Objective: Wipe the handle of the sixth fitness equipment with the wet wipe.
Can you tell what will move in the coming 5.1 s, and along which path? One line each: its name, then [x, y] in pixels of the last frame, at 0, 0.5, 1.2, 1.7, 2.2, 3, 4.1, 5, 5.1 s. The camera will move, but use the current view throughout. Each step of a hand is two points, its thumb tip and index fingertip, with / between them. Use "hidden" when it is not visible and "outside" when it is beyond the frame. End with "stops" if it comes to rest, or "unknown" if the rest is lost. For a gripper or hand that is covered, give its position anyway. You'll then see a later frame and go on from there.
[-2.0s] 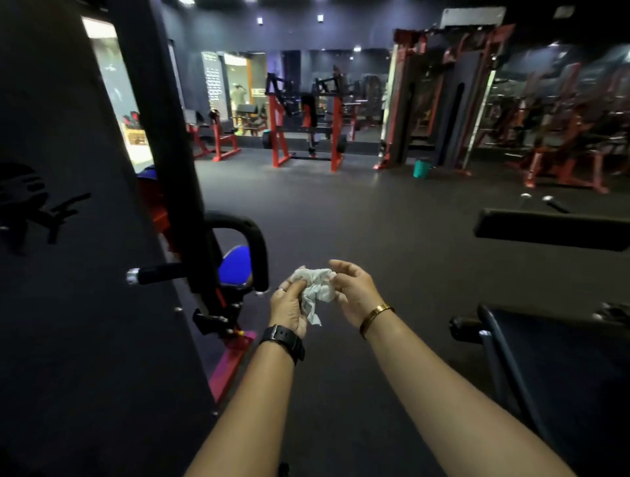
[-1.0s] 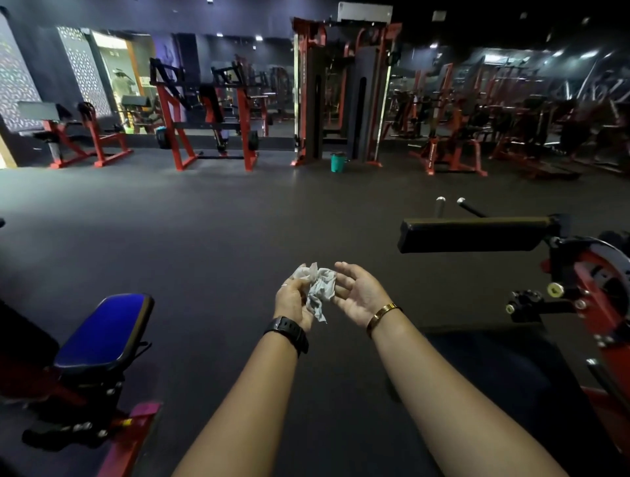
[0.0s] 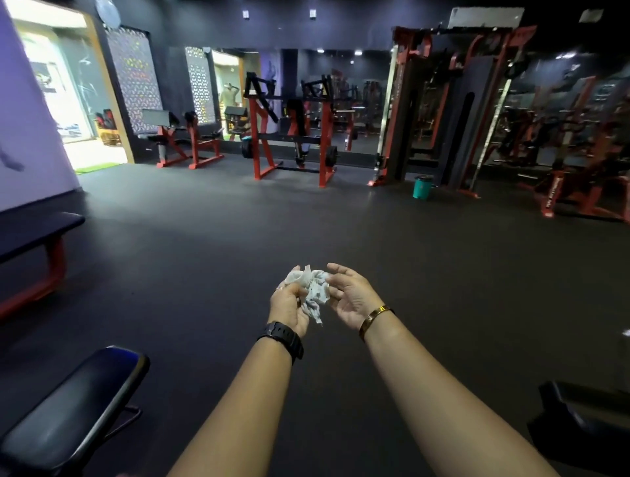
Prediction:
crumpled white wet wipe: [312, 288] [244, 215] [194, 175] [111, 167] outside outside outside hidden hidden
left hand: [303, 293]/[302, 269] [240, 216]/[241, 206] [189, 177]/[179, 168] [113, 171]/[101, 166] outside outside outside unknown
right hand: [322, 282]/[324, 266] [255, 213]/[248, 208] [203, 170]/[196, 166] [117, 167]/[112, 163] [4, 173]/outside outside outside unknown

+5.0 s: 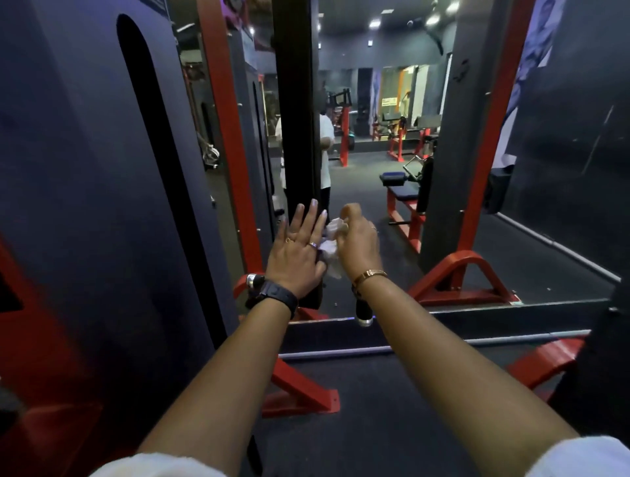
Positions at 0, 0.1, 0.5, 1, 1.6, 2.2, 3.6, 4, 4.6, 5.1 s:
crumpled white wet wipe: [332, 241] [328, 244] [331, 228] [333, 223] [328, 224] [351, 237] [352, 264] [348, 275] [349, 290] [357, 247]
left hand: [320, 255]/[321, 211] [317, 257]/[320, 213] [322, 256]/[316, 211] [325, 255]/[318, 207] [322, 255]/[318, 207] [322, 255]/[320, 207] [337, 260]/[346, 220] [334, 261]/[347, 225] [328, 263]/[344, 226] [329, 267]/[343, 227]
right hand: [342, 227]/[330, 218] [339, 230]/[334, 223] [331, 244]/[329, 224] [334, 224]/[337, 228] [334, 233]/[336, 225] [360, 248]/[358, 223] [362, 289]/[360, 254] [361, 287]/[354, 269] [350, 307]/[347, 297] [370, 259]/[369, 230]

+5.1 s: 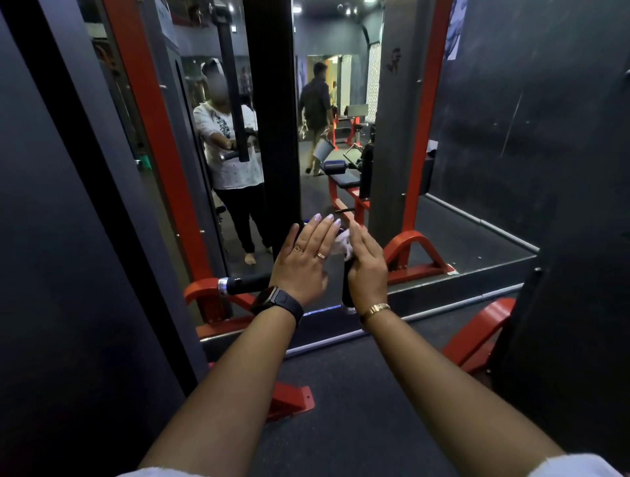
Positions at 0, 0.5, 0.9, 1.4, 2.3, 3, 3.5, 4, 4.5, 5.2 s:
crumpled white wet wipe: [343, 243] [342, 224] [368, 259] [365, 275] [349, 311] [349, 303] [366, 286] [324, 213] [332, 219] [339, 232]
left hand: [313, 269]/[327, 222] [312, 270]/[325, 222] [312, 270]/[327, 220] [312, 271]/[327, 221] [312, 272]/[326, 222] [315, 271]/[330, 220] [314, 267]/[330, 217] [310, 240]/[317, 206] [306, 240]/[308, 203] [305, 244]/[308, 204]
right hand: [358, 255]/[354, 223] [360, 248]/[355, 218] [373, 275]/[363, 267] [366, 286]/[361, 296] [356, 296]/[349, 291] [355, 291]/[343, 292] [373, 280]/[370, 274] [330, 209]/[323, 216] [320, 210]/[310, 214] [343, 224]/[339, 229]

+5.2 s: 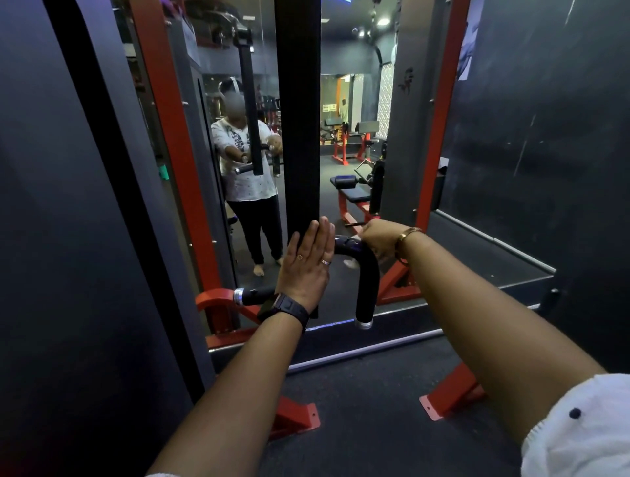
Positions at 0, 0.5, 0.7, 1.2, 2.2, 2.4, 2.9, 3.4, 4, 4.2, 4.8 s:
crumpled white wet wipe: [354, 248] [346, 244] [324, 238] [343, 244] [356, 290] [347, 291] [348, 303] [362, 324] [353, 302] [356, 270] [336, 216]
left hand: [321, 258]/[326, 219] [317, 258]/[314, 219] [319, 257]/[312, 219] [322, 255]/[310, 220] [339, 271]/[365, 240] [346, 272]/[363, 240] [334, 274]/[359, 239] [337, 277]/[356, 240] [335, 281]/[360, 243] [334, 277]/[357, 239] [305, 297]/[301, 256]
right hand: [359, 240]/[354, 244] [357, 249]/[353, 230] [334, 245]/[332, 227] [342, 263]/[332, 247] [357, 322]/[359, 315] [358, 308]/[354, 299] [356, 322]/[353, 310] [370, 315]/[361, 312] [366, 301]/[361, 300] [369, 264]/[367, 264] [341, 204]/[334, 199]

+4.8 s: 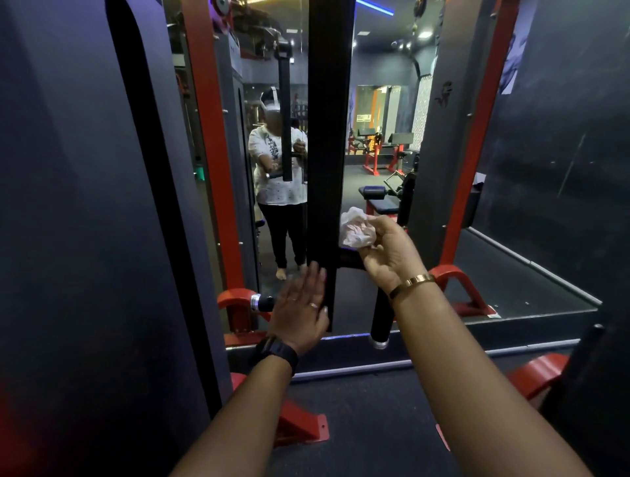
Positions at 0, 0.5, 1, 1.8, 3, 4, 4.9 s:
crumpled white wet wipe: [356, 229] [254, 299] [275, 295] [284, 294] [252, 298] [247, 325] [281, 311]
left hand: [320, 306]/[320, 265] [222, 296]/[240, 289] [212, 301]/[245, 295] [240, 289]/[259, 285] [235, 284]/[250, 283] [212, 298]/[228, 296] [245, 294]/[261, 289]
right hand: [363, 217]/[355, 212] [266, 309]/[260, 290] [239, 316]/[238, 311] [278, 327]/[277, 300] [261, 289]/[267, 289] [242, 310]/[249, 319] [291, 318]/[287, 298]

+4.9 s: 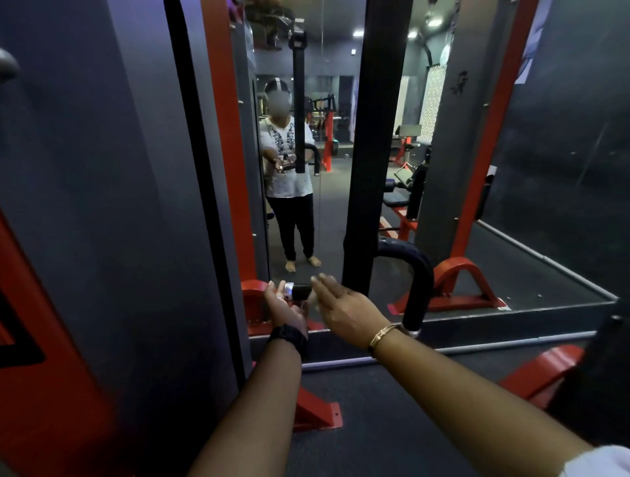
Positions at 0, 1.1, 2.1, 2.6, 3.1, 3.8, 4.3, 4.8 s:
crumpled white wet wipe: [314, 298] [330, 277] [287, 311] hidden hidden [305, 304] [297, 299] [291, 295]
left hand: [276, 281]/[290, 276] [288, 287]/[297, 279] [251, 289]/[283, 283] [248, 291]/[276, 289] [250, 279]/[271, 275] [293, 298]/[286, 274] [297, 310]/[294, 282] [287, 308]/[279, 276]
right hand: [324, 304]/[319, 285] [308, 289]/[306, 278] [273, 312]/[279, 307] [274, 306]/[282, 306] [286, 271]/[287, 267] [314, 309]/[306, 298] [308, 295]/[312, 292] [295, 299]/[297, 292]

